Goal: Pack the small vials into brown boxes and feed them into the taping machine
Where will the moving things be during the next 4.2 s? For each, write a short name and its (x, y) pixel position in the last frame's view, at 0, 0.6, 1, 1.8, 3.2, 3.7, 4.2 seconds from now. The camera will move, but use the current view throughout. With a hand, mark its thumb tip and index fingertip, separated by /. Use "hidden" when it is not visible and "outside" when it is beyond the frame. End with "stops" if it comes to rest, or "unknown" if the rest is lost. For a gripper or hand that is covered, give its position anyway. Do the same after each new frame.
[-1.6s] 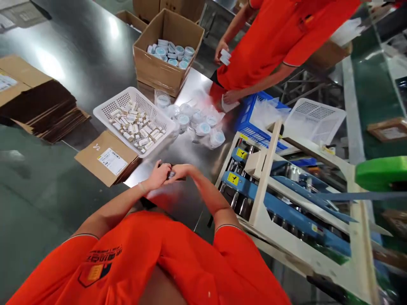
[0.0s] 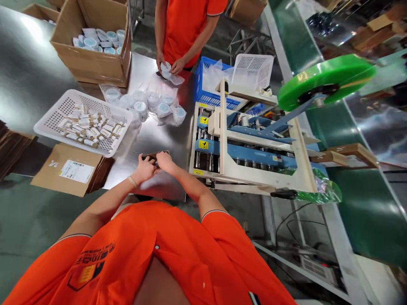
small brown cardboard box: (150, 159) (155, 161) (155, 159) (194, 125) hidden (326, 160) (326, 160)
small brown cardboard box: (69, 169) (69, 169) (69, 169) (69, 169) (82, 171) (153, 165) (153, 164)
left hand: (158, 170)/(156, 171) (157, 168)/(157, 161) (154, 164)/(150, 157) (171, 143)/(166, 128) (70, 170)/(59, 173) (139, 168)/(138, 164) (155, 154)/(153, 157)

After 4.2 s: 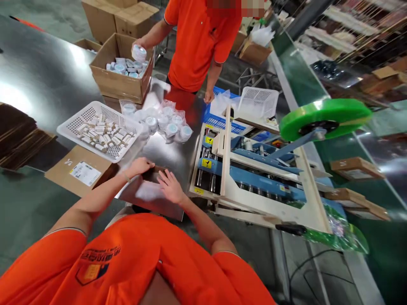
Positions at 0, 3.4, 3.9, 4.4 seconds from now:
small brown cardboard box: (155, 175) (134, 163) (137, 161) (146, 164)
small white vial: hidden (121, 148) (140, 152) hidden
left hand: (158, 165)/(156, 168) (149, 175)/(152, 172) (151, 175)/(148, 176) (158, 175)/(156, 174)
right hand: (159, 188)/(155, 179) (122, 152)/(121, 151) (143, 153)/(141, 152) (155, 171)/(156, 167)

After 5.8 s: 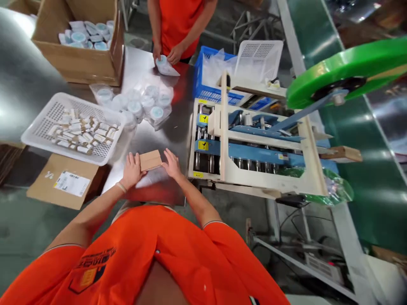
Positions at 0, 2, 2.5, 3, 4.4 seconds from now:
small brown cardboard box: (150, 160) hidden (337, 161) stops
small brown cardboard box: (65, 180) (141, 176) (155, 175) (153, 173) (132, 166)
left hand: (147, 169)/(138, 153) (130, 172)/(130, 171) (156, 160)/(155, 162) (149, 177)/(147, 177) (130, 177)/(128, 161)
right hand: (163, 163)/(163, 155) (156, 168)/(156, 165) (148, 187)/(145, 181) (150, 173)/(149, 175) (148, 112)/(153, 112)

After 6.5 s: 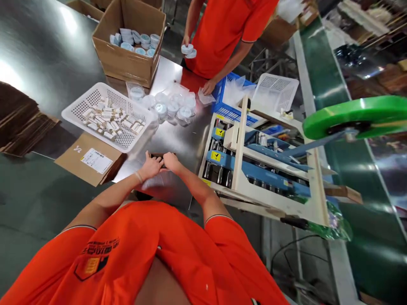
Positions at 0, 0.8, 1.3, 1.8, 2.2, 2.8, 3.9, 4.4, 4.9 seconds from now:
small brown cardboard box: (158, 161) (159, 161) (158, 162) (167, 155) (206, 141) hidden hidden (350, 192) (350, 192)
small brown cardboard box: (90, 158) (90, 158) (90, 158) (90, 158) (90, 158) (90, 158) (111, 169) (167, 169) (174, 173)
left hand: (168, 169)/(164, 166) (156, 162)/(153, 155) (153, 157)/(154, 155) (165, 163)/(158, 145) (210, 149)/(207, 131) (147, 144)/(146, 134) (100, 163)/(83, 155) unknown
right hand: (161, 163)/(161, 162) (169, 170)/(167, 171) (168, 165)/(165, 156) (184, 170)/(189, 165) (182, 173)/(186, 169) (188, 172)/(189, 169) (136, 164)/(140, 164) (178, 170)/(175, 165) (165, 175)/(162, 177)

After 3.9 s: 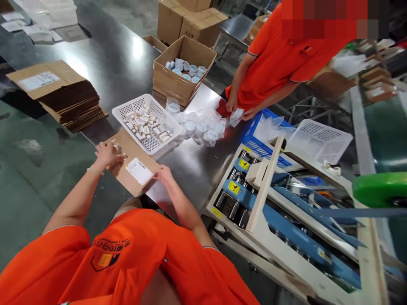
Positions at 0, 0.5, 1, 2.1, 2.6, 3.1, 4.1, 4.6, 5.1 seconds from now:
small brown cardboard box: (132, 163) (179, 181) (185, 187) (183, 176) (173, 172) (173, 173) (180, 173) (176, 174) (176, 170)
bagged round blue-white containers: hidden hidden hidden hidden (187, 144) (187, 132) hidden hidden hidden
right hand: (153, 166)/(157, 168) (190, 186)/(188, 181) (177, 186)/(173, 187) (181, 179)/(190, 170) (186, 137)/(186, 139) (186, 130)/(191, 129) (172, 140)/(170, 141) (159, 138)/(159, 136) unknown

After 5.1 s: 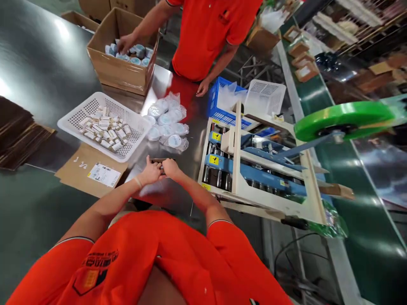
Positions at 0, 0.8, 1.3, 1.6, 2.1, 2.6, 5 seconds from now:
small brown cardboard box: (159, 166) (183, 179) (183, 177) (184, 177) (216, 151) (234, 140) (353, 199)
small brown cardboard box: (93, 171) (93, 171) (93, 171) (93, 171) (93, 171) (93, 171) (175, 178)
left hand: (166, 176)/(162, 175) (175, 182)/(175, 177) (169, 177)/(167, 167) (167, 173)/(168, 169) (191, 162)/(188, 146) (227, 154)/(224, 139) (177, 161)/(176, 156)

